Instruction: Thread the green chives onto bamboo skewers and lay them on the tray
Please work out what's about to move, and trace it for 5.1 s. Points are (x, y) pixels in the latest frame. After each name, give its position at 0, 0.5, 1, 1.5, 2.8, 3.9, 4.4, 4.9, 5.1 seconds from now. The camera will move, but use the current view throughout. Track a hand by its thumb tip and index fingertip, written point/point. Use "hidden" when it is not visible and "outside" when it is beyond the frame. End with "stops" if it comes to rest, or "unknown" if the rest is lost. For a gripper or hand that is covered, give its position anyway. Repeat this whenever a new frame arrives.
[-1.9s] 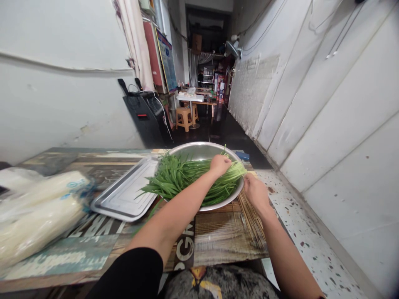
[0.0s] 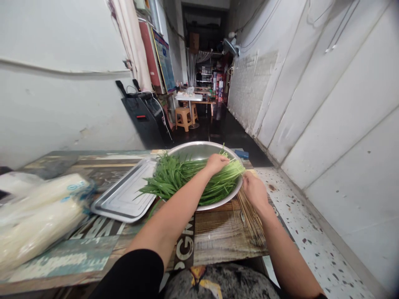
left hand: (228, 163)/(230, 162) (228, 163)/(230, 161) (228, 162)/(229, 161) (228, 163)/(229, 161) (223, 161)/(226, 160) (227, 160)/(227, 162) (223, 161)/(225, 163) (235, 158)/(231, 162) (233, 166)/(231, 169)

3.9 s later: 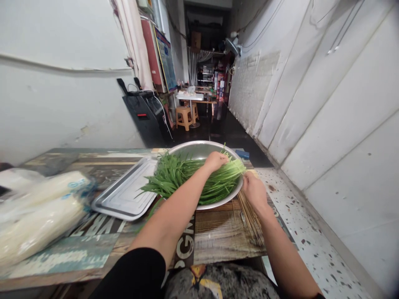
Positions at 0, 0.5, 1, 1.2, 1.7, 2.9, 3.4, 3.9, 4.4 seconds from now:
left hand: (228, 160)/(228, 162) (224, 161)/(226, 163) (236, 158)/(232, 162) (235, 166)/(232, 169) (241, 167)/(238, 176) (237, 160)/(236, 166) (240, 166)/(232, 169) (230, 158)/(229, 161) (227, 166)/(226, 167)

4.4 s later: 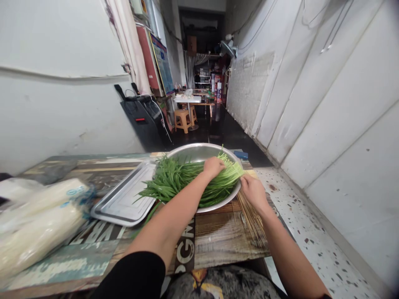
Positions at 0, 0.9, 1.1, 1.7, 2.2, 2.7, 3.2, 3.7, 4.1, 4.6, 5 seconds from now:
left hand: (225, 167)/(225, 168) (227, 162)/(228, 160) (227, 161)/(228, 159) (226, 161)/(227, 158) (227, 167)/(231, 165) (219, 166)/(217, 165) (224, 163)/(226, 160) stops

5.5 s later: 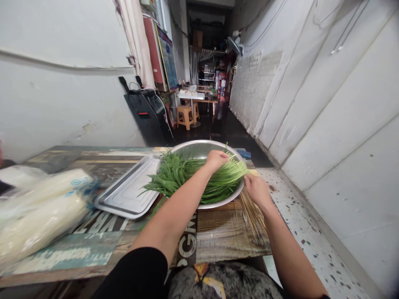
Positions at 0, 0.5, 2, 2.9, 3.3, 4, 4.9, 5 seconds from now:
left hand: (228, 160)/(228, 158) (228, 161)/(229, 158) (225, 165)/(224, 165) (229, 156)/(232, 157) (230, 159)/(232, 159) (230, 160)/(231, 158) (224, 166)/(225, 167) (226, 166)/(226, 167)

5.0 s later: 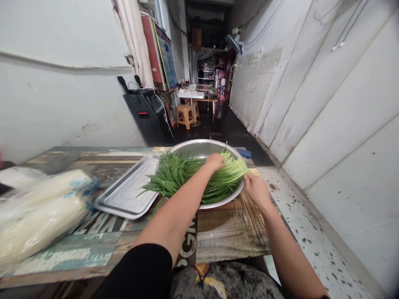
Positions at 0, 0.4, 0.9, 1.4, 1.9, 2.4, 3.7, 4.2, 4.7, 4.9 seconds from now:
left hand: (225, 165)/(225, 166) (227, 161)/(227, 161) (230, 159)/(231, 159) (230, 157)/(231, 158) (230, 158)/(231, 157) (230, 158)/(231, 157) (220, 162)/(221, 160) (227, 159)/(231, 157) (232, 156)/(232, 158) (227, 153)/(230, 153)

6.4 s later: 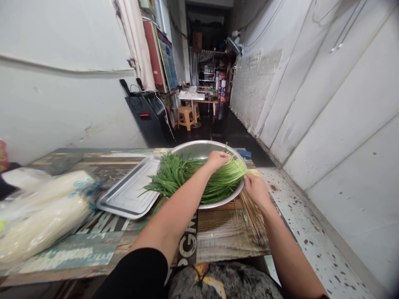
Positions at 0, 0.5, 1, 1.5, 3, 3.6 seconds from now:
bamboo skewer: (239, 166) (240, 166) (239, 165) (239, 165) (240, 162) (226, 136)
bunch of green chives: (228, 171) (228, 171) (228, 170) (228, 170) (228, 168) (219, 147)
left hand: (229, 160)/(230, 158) (229, 160)/(230, 158) (228, 160)/(230, 158) (229, 160)/(230, 158) (235, 159)/(233, 162) (222, 156)/(221, 151)
right hand: (246, 177)/(242, 182) (246, 177)/(242, 182) (246, 177)/(242, 182) (246, 177)/(242, 183) (246, 173)/(241, 175) (241, 143)/(237, 146)

